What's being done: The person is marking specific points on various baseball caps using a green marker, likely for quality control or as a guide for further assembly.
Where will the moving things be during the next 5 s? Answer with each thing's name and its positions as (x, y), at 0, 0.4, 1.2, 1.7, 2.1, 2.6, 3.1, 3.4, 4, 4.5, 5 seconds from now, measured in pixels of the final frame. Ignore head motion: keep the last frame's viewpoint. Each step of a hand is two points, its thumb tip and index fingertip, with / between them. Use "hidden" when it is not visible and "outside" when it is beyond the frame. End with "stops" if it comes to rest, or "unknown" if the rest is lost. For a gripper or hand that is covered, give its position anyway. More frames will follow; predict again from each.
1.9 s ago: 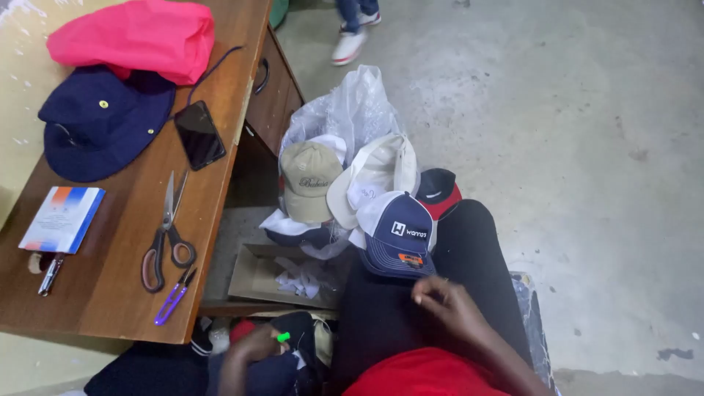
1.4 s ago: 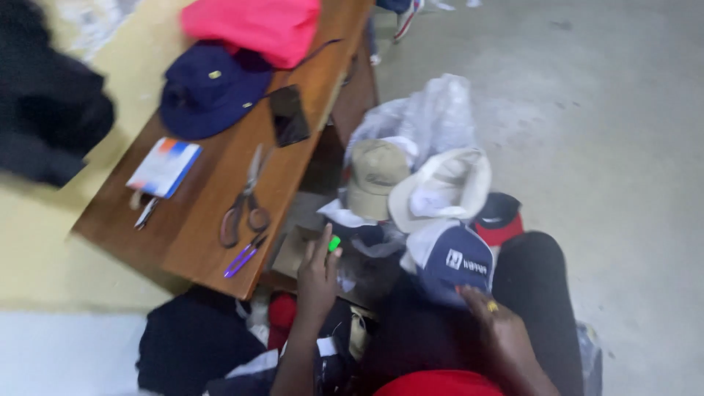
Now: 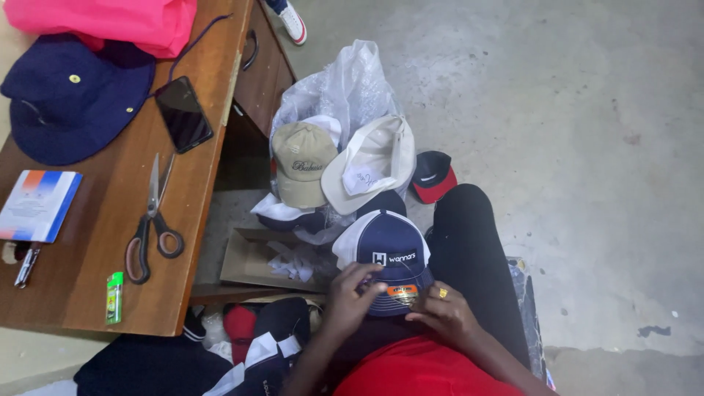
purple thread snips: hidden hidden hidden (382, 307) (379, 297) (375, 283) (370, 268) (365, 268) (365, 267) (373, 267) (373, 268)
navy and white cap with orange brim sticker: (387, 260) (391, 262) (393, 259) (392, 255) (388, 235) (409, 245) (403, 252) (399, 253) stops
left hand: (384, 286)/(384, 269) (382, 273)/(383, 256) (383, 266)/(385, 258) (383, 315)/(397, 280) (366, 261)/(369, 249) (427, 294)/(436, 261) (383, 275)/(388, 249) (370, 276)/(383, 256) (357, 272)/(384, 257) (382, 275)/(389, 268) (382, 277)/(388, 266)
right hand: (407, 317)/(413, 307) (404, 286)/(410, 260) (407, 279)/(404, 284) (504, 230)/(504, 231) (469, 253)/(460, 268) (460, 283)/(425, 263) (447, 258)/(420, 248) (439, 262)/(416, 261) (437, 268)/(408, 248) (431, 268)/(405, 251) (431, 269)/(403, 252)

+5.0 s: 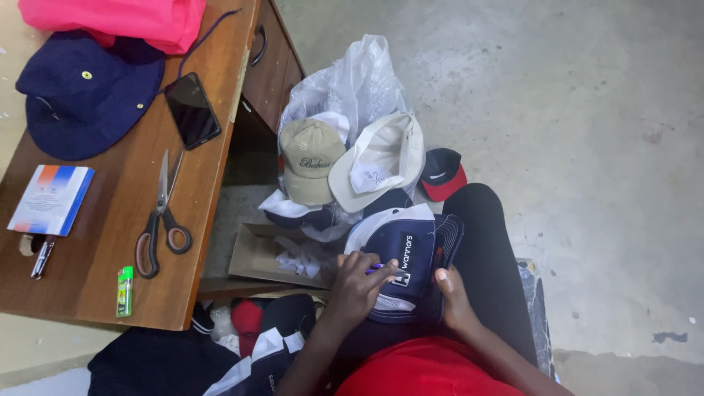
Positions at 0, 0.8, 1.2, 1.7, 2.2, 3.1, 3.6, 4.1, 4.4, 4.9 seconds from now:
purple thread snips: (380, 267) (377, 268) (375, 269) (377, 271) (378, 284) (379, 288) (379, 287) (380, 286) (382, 287) (375, 276)
left hand: (389, 277)/(395, 266) (389, 278)/(396, 262) (388, 277)/(395, 263) (389, 277)/(397, 265) (397, 291)/(396, 272) (401, 292)/(398, 272) (398, 290)/(396, 268) (402, 287)/(398, 271) (400, 286)/(402, 272) (390, 284)/(392, 262)
right hand: (438, 270)/(410, 252) (443, 271)/(411, 253) (442, 271)/(417, 250) (443, 268)/(415, 250) (449, 255)/(421, 246) (454, 253)/(427, 241) (455, 253)/(432, 242) (445, 263)/(419, 255) (454, 265)/(426, 253) (449, 282)/(428, 251)

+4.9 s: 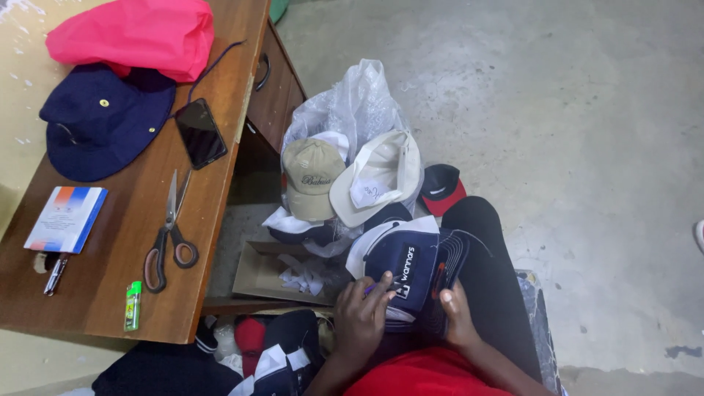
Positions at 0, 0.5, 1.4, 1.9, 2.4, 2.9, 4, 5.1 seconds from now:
right hand: (445, 291)/(425, 262) (446, 285)/(426, 262) (444, 296)/(424, 258) (441, 293)/(422, 262) (436, 295)/(428, 266) (434, 294)/(421, 264) (439, 326)/(423, 293) (435, 321)/(417, 273)

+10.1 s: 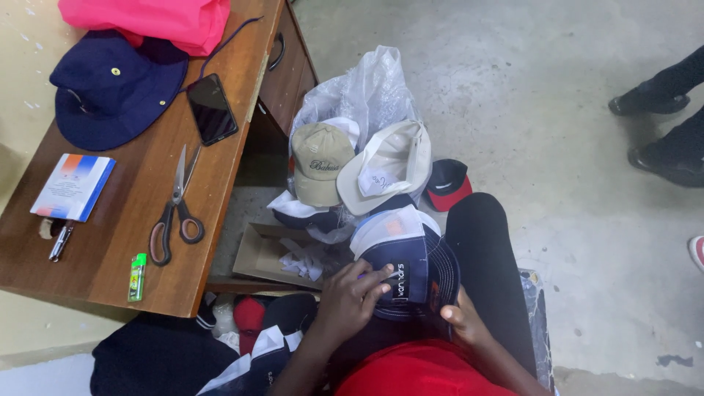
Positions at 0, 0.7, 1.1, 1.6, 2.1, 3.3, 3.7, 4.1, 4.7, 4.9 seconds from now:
purple thread snips: (376, 277) (374, 276) (371, 280) (370, 279) (376, 280) (378, 278) (380, 276) (382, 281) (385, 288) (389, 296)
left hand: (386, 287)/(391, 268) (384, 286)/(391, 267) (381, 290)/(388, 268) (383, 288)/(388, 268) (378, 284)/(390, 267) (385, 282)/(389, 267) (381, 283)/(389, 267) (382, 271)/(386, 258) (405, 291)/(418, 276) (398, 262)/(399, 227)
right hand: (440, 307)/(417, 262) (440, 305)/(414, 261) (437, 308)/(414, 268) (436, 308)/(411, 267) (437, 306)/(414, 266) (442, 302)/(414, 263) (439, 307)/(411, 264) (448, 295)/(411, 261) (447, 300)/(411, 269) (422, 326)/(400, 278)

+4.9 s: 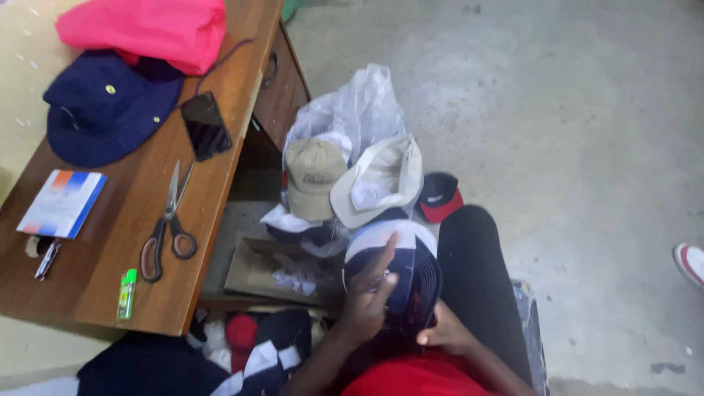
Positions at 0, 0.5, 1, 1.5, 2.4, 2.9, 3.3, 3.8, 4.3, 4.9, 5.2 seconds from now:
purple thread snips: (385, 308) (394, 329) (402, 332) (394, 320) (379, 298) (412, 315) (345, 292) hidden hidden (386, 333) (391, 329)
navy and white cap with orange brim sticker: (394, 273) (412, 269) (412, 269) (415, 268) (413, 266) (391, 276) (367, 326) (277, 372) (263, 371) stops
navy and white cap with stitched brim: hidden hidden hidden hidden hidden hidden (399, 265) (396, 248) (387, 264) (382, 297) (383, 291)
left hand: (394, 274)/(394, 240) (405, 315)/(418, 287) (403, 313)/(431, 298) (391, 294)/(388, 264) (404, 311)/(384, 264) (408, 295)/(426, 269) (345, 282)/(344, 283) (261, 333)/(263, 341) (385, 306)/(400, 286) (388, 337)/(398, 316) (391, 314)/(397, 299)
right hand: (418, 339)/(395, 290) (454, 306)/(423, 266) (461, 300)/(427, 279) (464, 297)/(433, 264) (464, 309)/(432, 270) (418, 370)/(398, 337) (395, 372)/(374, 346) (411, 305)/(413, 271) (412, 300)/(404, 289) (401, 319)/(408, 326) (415, 282)/(421, 285)

